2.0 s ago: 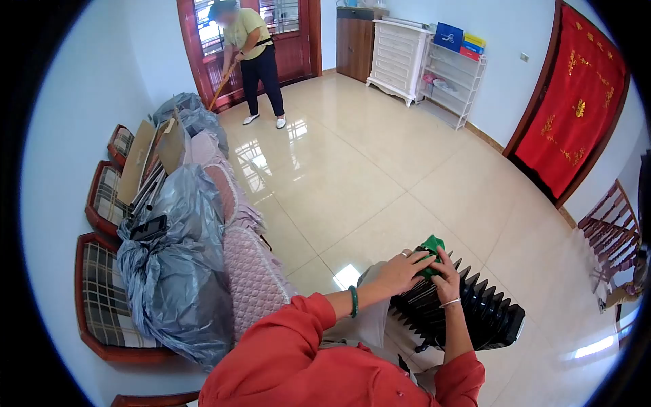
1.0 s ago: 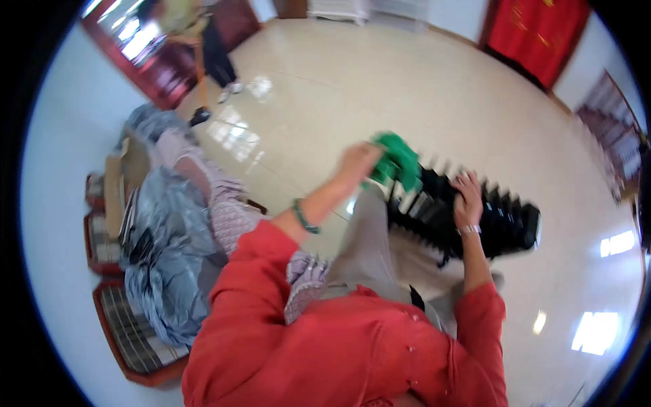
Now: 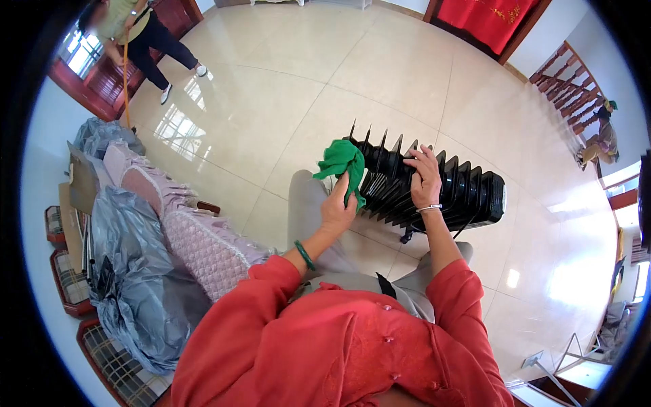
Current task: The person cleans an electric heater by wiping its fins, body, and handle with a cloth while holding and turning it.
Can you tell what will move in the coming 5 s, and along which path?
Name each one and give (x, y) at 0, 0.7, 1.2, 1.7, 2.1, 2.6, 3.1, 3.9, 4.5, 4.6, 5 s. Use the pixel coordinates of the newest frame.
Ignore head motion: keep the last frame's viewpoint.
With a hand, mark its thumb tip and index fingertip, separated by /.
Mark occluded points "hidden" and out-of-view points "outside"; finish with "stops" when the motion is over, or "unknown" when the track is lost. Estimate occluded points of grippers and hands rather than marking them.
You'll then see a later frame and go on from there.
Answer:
green cloth: (342, 164) (352, 201) (356, 199) (359, 197) (361, 176) (371, 153) (362, 164) (369, 187) (373, 199) (376, 202) (392, 174)
black finned electric heater: (422, 186) (403, 179) (388, 169) (392, 173) (414, 179) (423, 178) (422, 180) (406, 164) (416, 171) (420, 175) (429, 180)
left hand: (352, 193)/(346, 169) (350, 201)/(350, 195) (353, 201)/(350, 200) (354, 187)/(355, 180) (357, 172)/(357, 157) (376, 173)/(374, 145) (366, 190)/(368, 169) (360, 201)/(359, 202) (365, 192)/(369, 192) (369, 193)/(372, 192) (390, 178)/(386, 158)

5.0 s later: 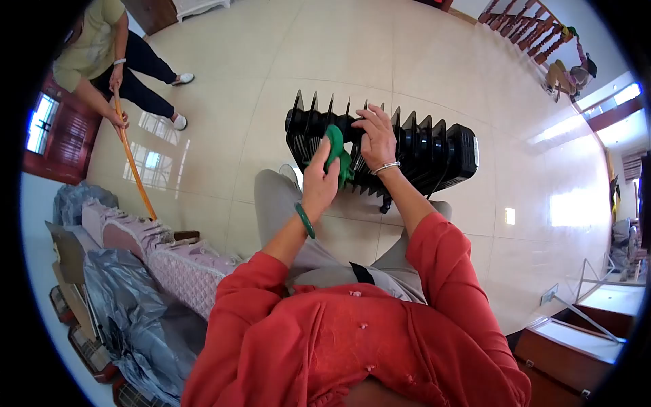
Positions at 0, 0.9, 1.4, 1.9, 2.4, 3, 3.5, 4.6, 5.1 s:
green cloth: (338, 153) (338, 174) (337, 182) (339, 176) (343, 167) (334, 166) (333, 177) (334, 162) (332, 183)
black finned electric heater: (380, 148) (380, 145) (376, 140) (369, 135) (380, 146) (375, 149) (376, 150) (369, 157) (368, 156)
left hand: (335, 158)/(327, 138) (334, 176)/(327, 160) (333, 184)/(331, 174) (335, 182)/(336, 175) (337, 171)/(333, 151) (315, 171)/(323, 146) (320, 173)/(328, 154) (341, 177)/(331, 154) (337, 191)/(330, 171)
right hand: (370, 133)/(359, 125) (370, 133)/(360, 125) (370, 133)/(358, 125) (370, 131)/(357, 123) (371, 132)/(359, 125) (449, 126)/(457, 117) (454, 135)/(462, 120) (448, 169)/(463, 153) unknown

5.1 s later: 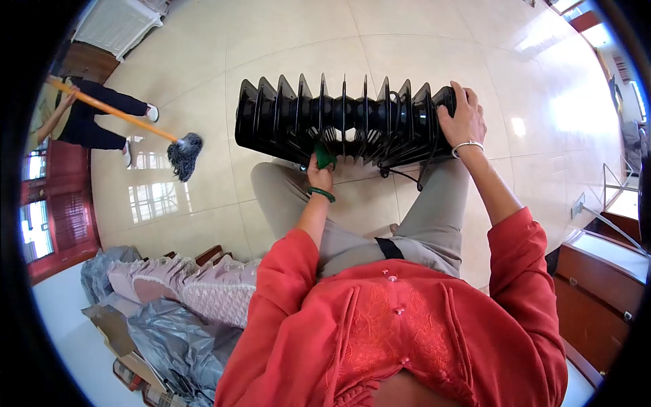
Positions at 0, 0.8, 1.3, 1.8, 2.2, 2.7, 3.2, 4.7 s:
green cloth: (324, 157) (339, 169) (326, 159) (319, 166) (339, 133) (340, 137) (333, 144) (333, 122)
black finned electric heater: (349, 120) (348, 117) (347, 120) (351, 122) (354, 123) (360, 138) (363, 132) (358, 136)
left hand: (332, 163)/(318, 145) (334, 161)/(326, 146) (331, 168)/(320, 143) (320, 197)/(307, 158) (343, 164)/(330, 137) (348, 163)/(333, 145) (332, 159)/(327, 143) (334, 158)/(330, 134)

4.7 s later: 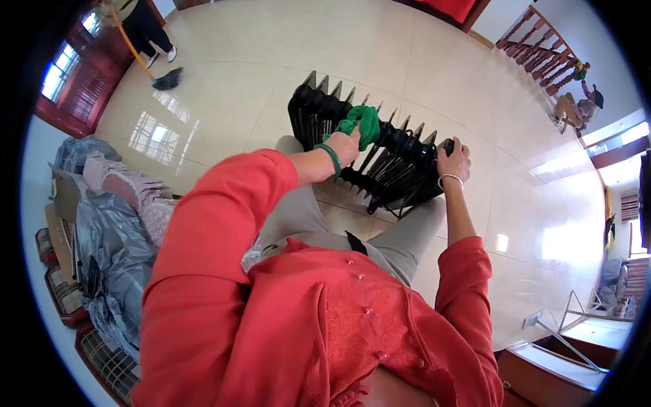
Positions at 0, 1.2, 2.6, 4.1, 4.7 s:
green cloth: (361, 125) (357, 160) (361, 154) hidden hidden
left hand: (349, 150)/(355, 133) (351, 160)/(352, 149) (362, 168)/(354, 141) (354, 186)/(355, 179) (355, 179)/(357, 168)

